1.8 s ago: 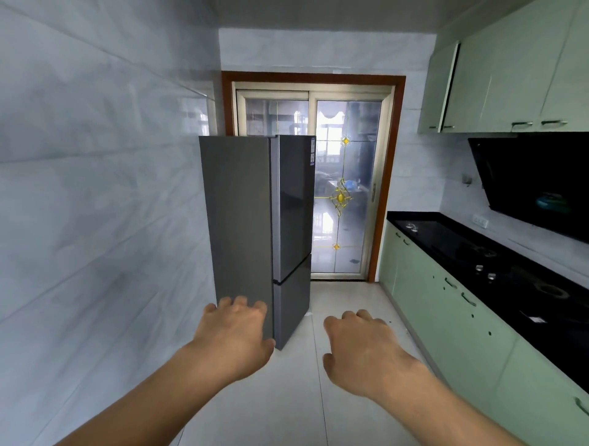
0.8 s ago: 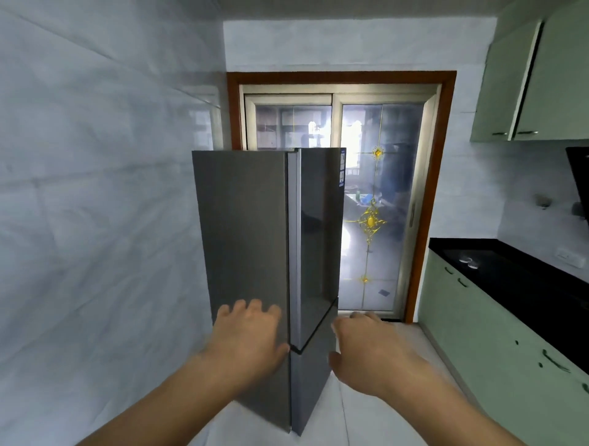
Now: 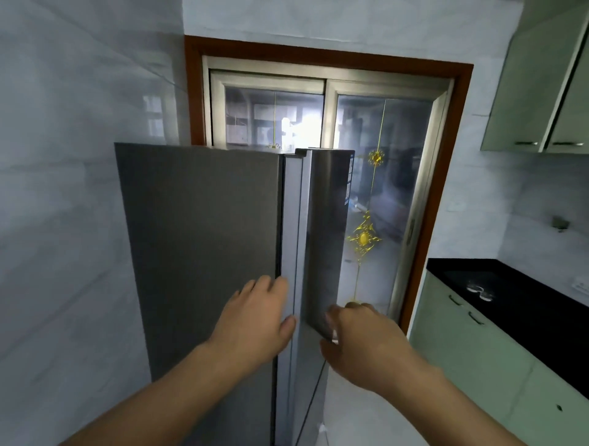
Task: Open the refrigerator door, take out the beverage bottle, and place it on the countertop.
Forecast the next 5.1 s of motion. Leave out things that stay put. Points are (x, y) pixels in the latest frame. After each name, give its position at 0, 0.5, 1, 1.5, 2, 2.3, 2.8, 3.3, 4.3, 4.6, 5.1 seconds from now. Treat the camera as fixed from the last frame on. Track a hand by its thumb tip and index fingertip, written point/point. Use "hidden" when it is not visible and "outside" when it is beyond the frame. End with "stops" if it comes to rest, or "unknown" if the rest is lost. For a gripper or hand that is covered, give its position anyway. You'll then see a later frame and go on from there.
gray upper refrigerator door: (320, 267) (320, 267) (313, 271) (342, 285) (370, 272) (380, 272) (398, 271) (401, 264) (339, 241) stops
left hand: (301, 311)/(290, 283) (309, 257)/(296, 243) (305, 261)/(297, 252) (374, 276)/(363, 262) (396, 268)/(395, 267) (300, 245)/(295, 236) (292, 242)/(283, 244) (288, 232)/(283, 220) (284, 219)/(277, 193) (283, 217)/(278, 192) (277, 219)/(274, 194)
right hand: (317, 335)/(324, 324) (276, 213)/(270, 196) (293, 214)/(295, 214) (359, 223)/(357, 222) (420, 245)/(418, 227) (408, 250)/(409, 227) (383, 234)/(390, 215) (351, 222)/(351, 205) (336, 213)/(336, 202) (294, 222)/(297, 218) (274, 229)/(280, 222)

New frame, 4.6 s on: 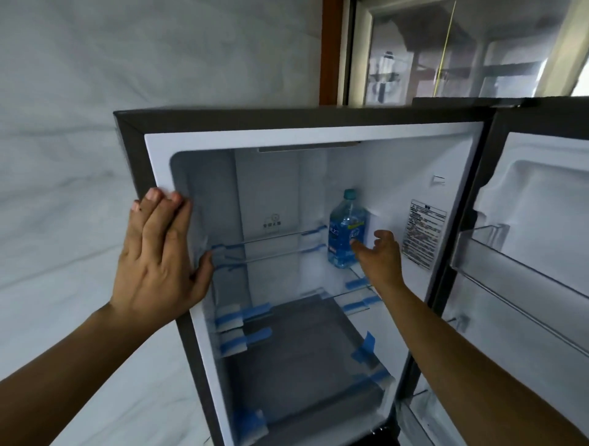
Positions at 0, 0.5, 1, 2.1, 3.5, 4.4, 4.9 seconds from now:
blue beverage bottle: (346, 232) (349, 228) (348, 228) (302, 268) hidden hidden hidden
light blue bottle cap: (350, 194) (351, 194) (350, 194) (311, 205) hidden hidden hidden
left hand: (208, 242)/(180, 194) (203, 242)/(173, 196) (202, 243)/(175, 199) (266, 307)/(247, 271) unknown
right hand: (350, 242)/(371, 234) (335, 239)/(360, 230) (330, 240)/(359, 226) (294, 289)/(310, 256) unknown

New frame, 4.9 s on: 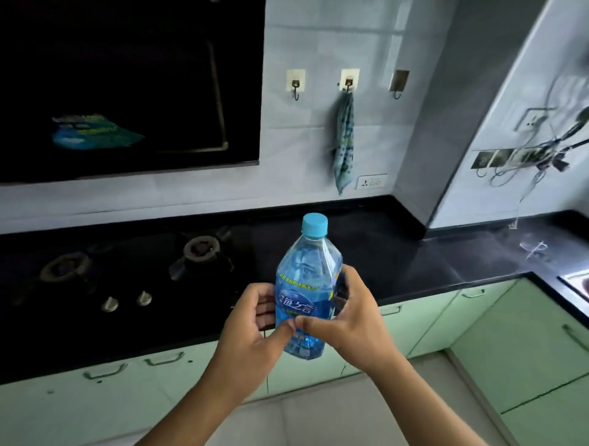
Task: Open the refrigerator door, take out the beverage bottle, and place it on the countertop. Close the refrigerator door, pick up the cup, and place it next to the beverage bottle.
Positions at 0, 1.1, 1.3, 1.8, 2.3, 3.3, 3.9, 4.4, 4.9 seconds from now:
blue beverage bottle: (307, 289) (363, 228) (356, 229) (348, 234) (347, 232) (349, 234) (349, 234) hidden hidden
light blue bottle cap: (315, 224) (371, 193) (365, 200) (354, 210) (353, 210) (367, 196) hidden hidden hidden
left hand: (299, 320)/(287, 292) (363, 239)/(358, 224) (357, 239)/(351, 227) (350, 242)/(345, 231) (348, 241)/(347, 225) (336, 240)/(325, 227) (272, 353)/(238, 357) outside unknown
right hand: (294, 324)/(316, 274) (366, 230)/(379, 209) (361, 234)/(371, 216) (354, 241)/(360, 225) (350, 240)/(358, 223) (370, 241)/(366, 232) (308, 310)/(291, 290) outside outside

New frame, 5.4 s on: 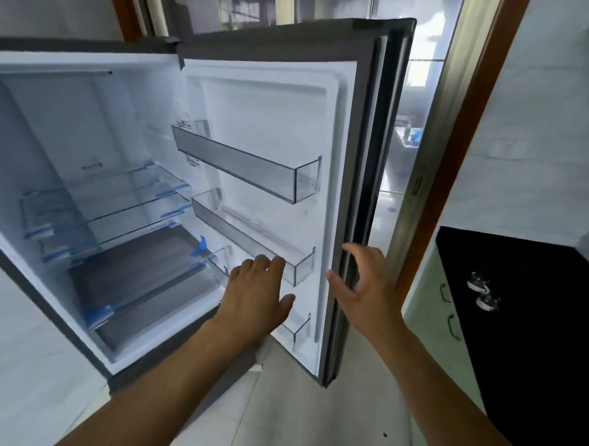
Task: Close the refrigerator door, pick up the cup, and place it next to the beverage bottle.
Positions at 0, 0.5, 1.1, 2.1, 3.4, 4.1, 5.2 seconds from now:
gray upper refrigerator door: (281, 198) (279, 202) (226, 221) (113, 189) outside outside hidden
left hand: (293, 292)/(281, 265) (300, 266)/(297, 262) (163, 312)/(160, 284) outside outside outside unknown
right hand: (326, 271)/(343, 244) (340, 218)/(377, 192) (183, 269)/(209, 243) (2, 248)/outside (31, 253)/(42, 225) outside unknown

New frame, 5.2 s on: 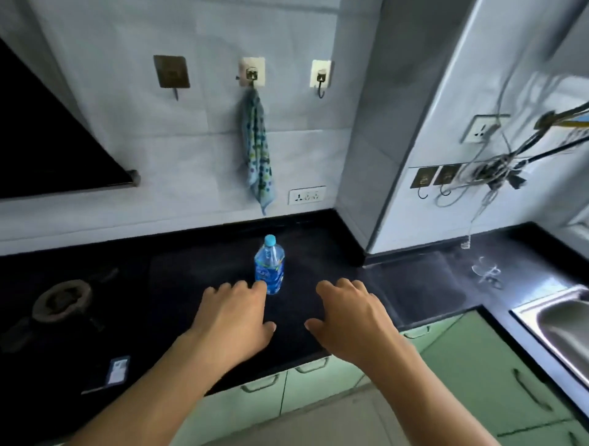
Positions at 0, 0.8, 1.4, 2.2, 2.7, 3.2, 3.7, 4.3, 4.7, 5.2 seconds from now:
small clear glass cup: (485, 269) (485, 269) (485, 269) (485, 269) (483, 265) (482, 265) (464, 262) (388, 278) (305, 310) (266, 321)
left hand: (278, 316)/(260, 293) (476, 290)/(460, 272) (511, 265)/(493, 249) (515, 265)/(499, 253) (486, 273)/(475, 263) (488, 271)/(474, 258) (473, 268)/(466, 253) (397, 291)/(395, 271) (312, 329)/(304, 308) (272, 340)/(261, 321)
right hand: (303, 315)/(319, 295) (507, 312)/(517, 306) (540, 279)/(552, 278) (540, 268)/(542, 265) (504, 270)/(505, 271) (499, 272)/(504, 276) (484, 268)/(486, 272) (408, 281)/(412, 283) (326, 312)/(329, 314) (284, 320)/(287, 323)

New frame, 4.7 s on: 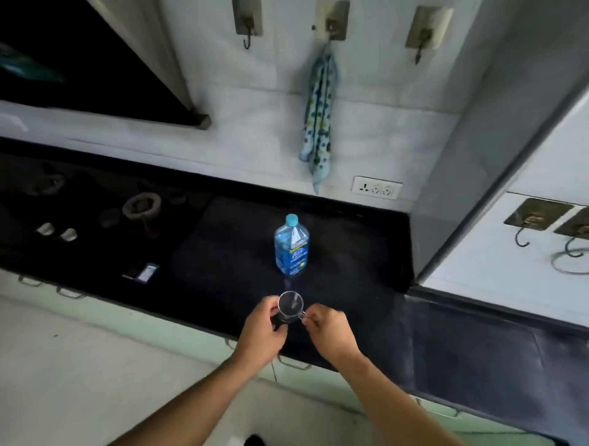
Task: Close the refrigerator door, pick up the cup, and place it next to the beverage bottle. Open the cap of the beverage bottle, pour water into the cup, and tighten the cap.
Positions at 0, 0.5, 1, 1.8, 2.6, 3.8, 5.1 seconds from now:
blue beverage bottle: (292, 246) (292, 246) (292, 246) (292, 247) (287, 249) (212, 242) (216, 258)
small clear glass cup: (291, 306) (261, 296) (263, 298) stops
light blue bottle cap: (292, 220) (292, 220) (292, 220) (292, 220) (292, 212) hidden (195, 208)
left hand: (282, 328)/(284, 303) (253, 315)/(253, 293) (256, 316)/(255, 293) (294, 260)/(280, 238) (298, 256)/(286, 234) (190, 247)/(192, 220) (186, 265)/(198, 234)
right hand: (308, 321)/(310, 324) (274, 304)/(276, 308) (275, 304)/(278, 306) (309, 257)/(310, 254) (285, 216)/(299, 218) (189, 177)/(208, 181) (196, 206)/(214, 213)

